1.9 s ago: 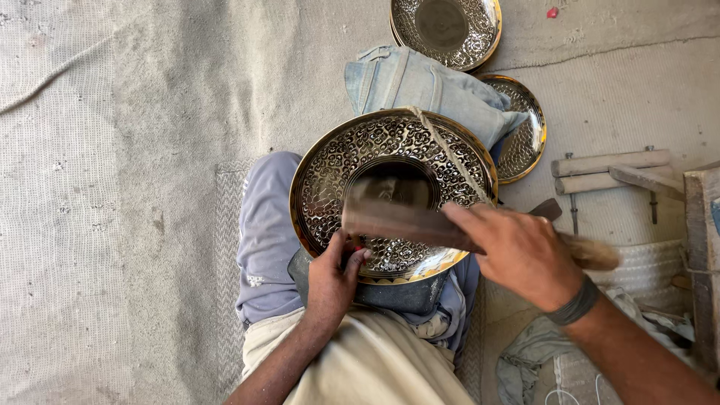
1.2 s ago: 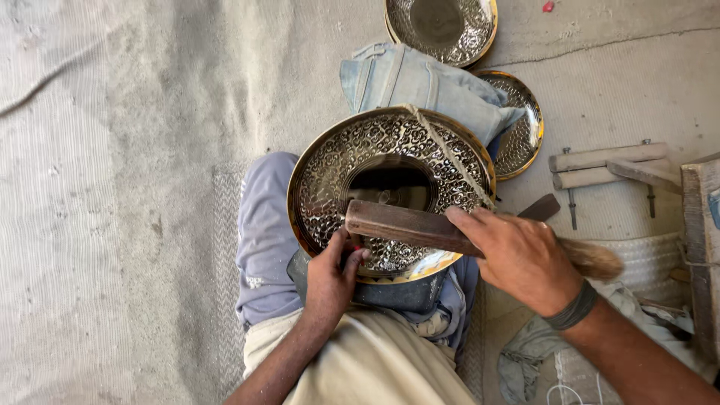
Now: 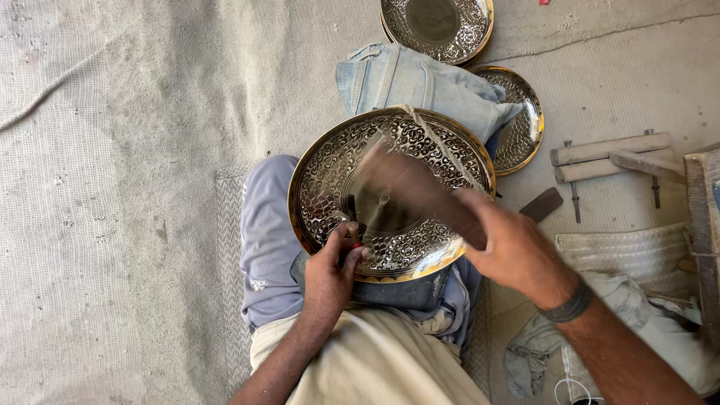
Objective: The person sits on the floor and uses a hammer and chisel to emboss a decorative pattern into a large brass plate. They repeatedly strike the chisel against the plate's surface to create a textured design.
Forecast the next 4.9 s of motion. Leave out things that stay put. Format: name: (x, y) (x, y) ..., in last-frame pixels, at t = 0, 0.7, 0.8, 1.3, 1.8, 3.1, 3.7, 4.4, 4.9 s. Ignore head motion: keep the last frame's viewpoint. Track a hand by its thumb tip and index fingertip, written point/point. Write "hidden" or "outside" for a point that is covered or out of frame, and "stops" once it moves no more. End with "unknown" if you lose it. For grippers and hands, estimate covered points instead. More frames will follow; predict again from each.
wooden mallet stick: (444, 205) (450, 224) (482, 242) (468, 197) (476, 217) (454, 247) (464, 242) (467, 246) (459, 260)
small chisel with red band: (354, 236) (355, 235) (351, 238) (352, 232) (368, 229) (369, 233) stops
left hand: (363, 251)/(350, 225) (362, 249)/(353, 224) (361, 249)/(353, 226) (358, 247)/(351, 224) (371, 248)/(366, 217) (370, 245)/(371, 216) (370, 247)/(374, 220) stops
right hand: (460, 241)/(460, 188) (462, 256)/(457, 199) (481, 260)/(456, 206) (468, 235)/(475, 186) (469, 257)/(489, 210) (472, 280)/(475, 228) (471, 277)/(489, 234) (467, 281)/(485, 238) (471, 291)/(482, 246)

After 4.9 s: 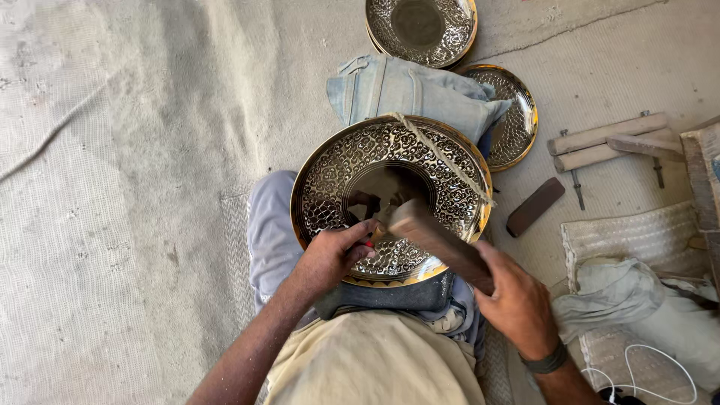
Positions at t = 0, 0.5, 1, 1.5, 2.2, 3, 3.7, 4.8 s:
wooden mallet stick: (461, 256) (461, 251) (458, 249) (461, 264) (464, 271) (497, 292) (512, 286) (507, 285)
small chisel with red band: (372, 237) (373, 234) (372, 237) (373, 237) (371, 238) (255, 232) (238, 203) (329, 197)
left hand: (372, 250)/(376, 221) (373, 249)/(378, 222) (373, 251)/(377, 220) (370, 250)/(378, 218) (368, 250)/(376, 220) (265, 237)/(247, 213) (250, 205)/(249, 189) (329, 213)/(334, 195)
right hand: (474, 287)/(481, 241) (471, 287)/(481, 239) (468, 283)/(475, 237) (470, 294)/(471, 241) (473, 296)/(474, 249) (489, 313)/(505, 285) (477, 336)/(486, 325) (502, 270)/(531, 257)

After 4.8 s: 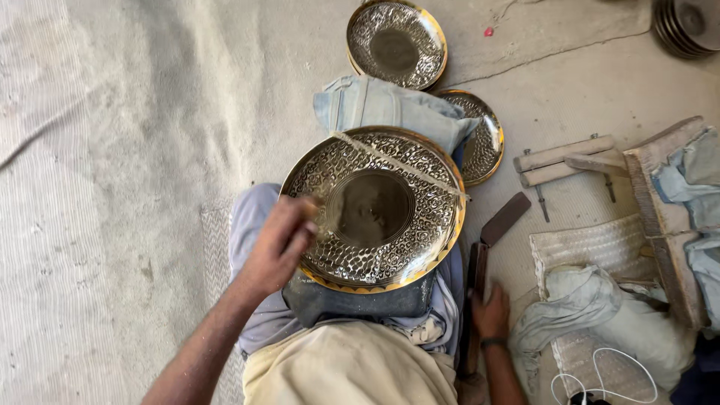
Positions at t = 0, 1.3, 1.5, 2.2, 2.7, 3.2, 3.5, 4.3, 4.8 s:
wooden mallet stick: (475, 304) (472, 239) (464, 240) (463, 262) (497, 247) (427, 242) (447, 222) (453, 232) (473, 235)
small chisel with red band: (312, 210) (373, 240) (372, 238) (374, 243) (375, 240) (336, 247) (337, 252) (340, 257) (342, 257)
left hand: (311, 226)/(316, 209) (375, 259)/(377, 229) (374, 256)/(376, 228) (372, 256)/(380, 229) (373, 259)/(376, 231) (346, 257)/(332, 244) (348, 256)/(334, 240) (350, 257)/(336, 236) (351, 257)/(340, 240)
right hand: (469, 288)/(494, 275) (473, 275)/(479, 232) (474, 277)/(483, 234) (471, 285)/(479, 240) (472, 286)/(485, 248) (437, 272)/(435, 222) (444, 243)/(416, 200) (458, 248)/(425, 207) (460, 255)/(426, 207)

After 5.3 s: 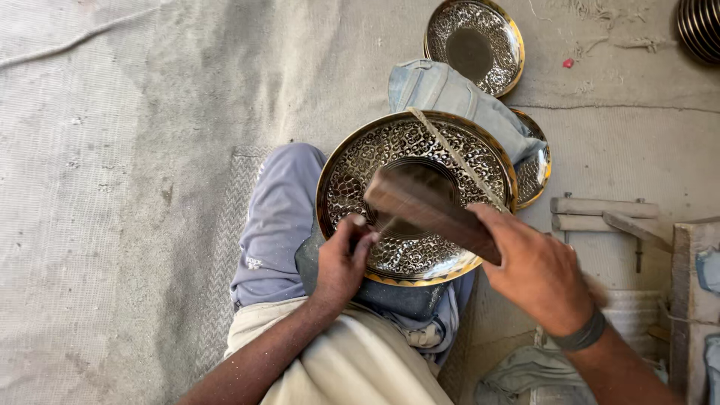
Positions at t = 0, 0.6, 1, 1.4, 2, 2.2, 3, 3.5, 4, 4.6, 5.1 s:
wooden mallet stick: (472, 232) (477, 236) (459, 230) (462, 228) (500, 259) (481, 210) (480, 296) (470, 285) (478, 277) (474, 286) (472, 334)
small chisel with red band: (361, 227) (368, 231) (370, 228) (372, 227) (371, 236) (371, 226) (400, 244) (399, 242) (399, 241) (398, 235) (406, 261)
left hand: (375, 238)/(365, 220) (378, 243)/(369, 223) (381, 242)/(371, 227) (382, 243)/(373, 222) (380, 241)/(372, 226) (378, 241)/(370, 220) (395, 256)/(410, 228) (393, 256)/(408, 232) (394, 257)/(408, 231) (398, 255)/(410, 232) (394, 270)/(422, 256)
right hand: (485, 254)/(480, 208) (481, 257)/(472, 202) (491, 261)/(481, 210) (492, 269)/(478, 211) (494, 276)/(478, 220) (482, 262)/(486, 207) (474, 311)/(494, 274) (474, 320)/(494, 279) (469, 321)/(493, 277) (459, 320)/(486, 286) (442, 344)/(466, 329)

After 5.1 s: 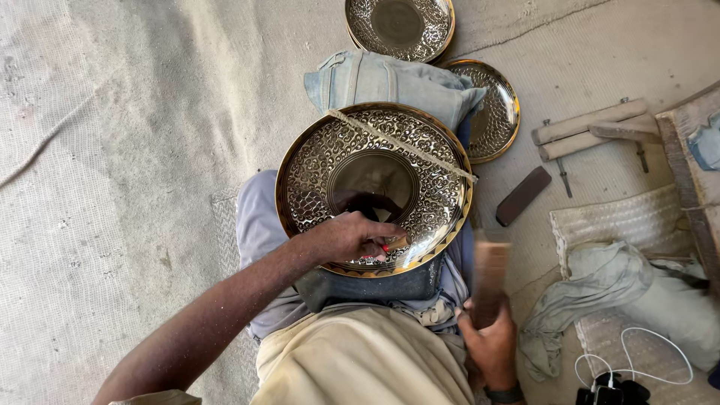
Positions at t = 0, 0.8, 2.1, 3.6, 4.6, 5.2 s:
wooden mallet stick: (488, 292) (490, 284) (453, 297) (439, 202) (487, 185) (517, 217)
small chisel with red band: (391, 245) (398, 245) (392, 260) (354, 217) (355, 216) (381, 223)
left hand: (383, 257)/(405, 235) (387, 255)/(411, 235) (383, 269)/(410, 252) (364, 227)/(352, 204) (365, 232)/(355, 208) (380, 241)/(382, 212)
right hand: (460, 311)/(482, 289) (468, 314)/(490, 282) (460, 323)/(480, 303) (469, 238)/(458, 186) (471, 240)/(475, 187) (476, 257)/(486, 228)

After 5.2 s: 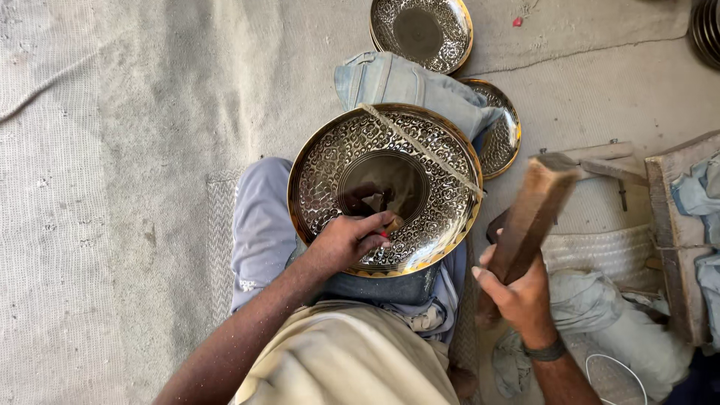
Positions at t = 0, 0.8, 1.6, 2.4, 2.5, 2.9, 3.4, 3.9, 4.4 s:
wooden mallet stick: (521, 236) (470, 264) (457, 256) (459, 282) (475, 279) (450, 288) (485, 282) (441, 307) (494, 305)
small chisel with red band: (389, 228) (385, 231) (386, 234) (395, 247) (392, 246) (393, 247) (392, 248) (393, 258) (400, 252)
left hand: (387, 246)/(392, 218) (385, 247)/(394, 217) (383, 246)/(392, 220) (386, 262)/(404, 236) (386, 261)/(405, 235) (388, 262)/(406, 236) (385, 266)/(405, 240) (385, 267)/(412, 248) (391, 267)/(416, 242)
right hand: (478, 271)/(490, 243) (477, 283)/(489, 240) (475, 287)/(489, 248) (466, 310)/(485, 278) (463, 316)/(481, 280) (459, 316)/(478, 285) (461, 320)/(478, 286) (441, 333)/(461, 312) (460, 317)/(478, 300)

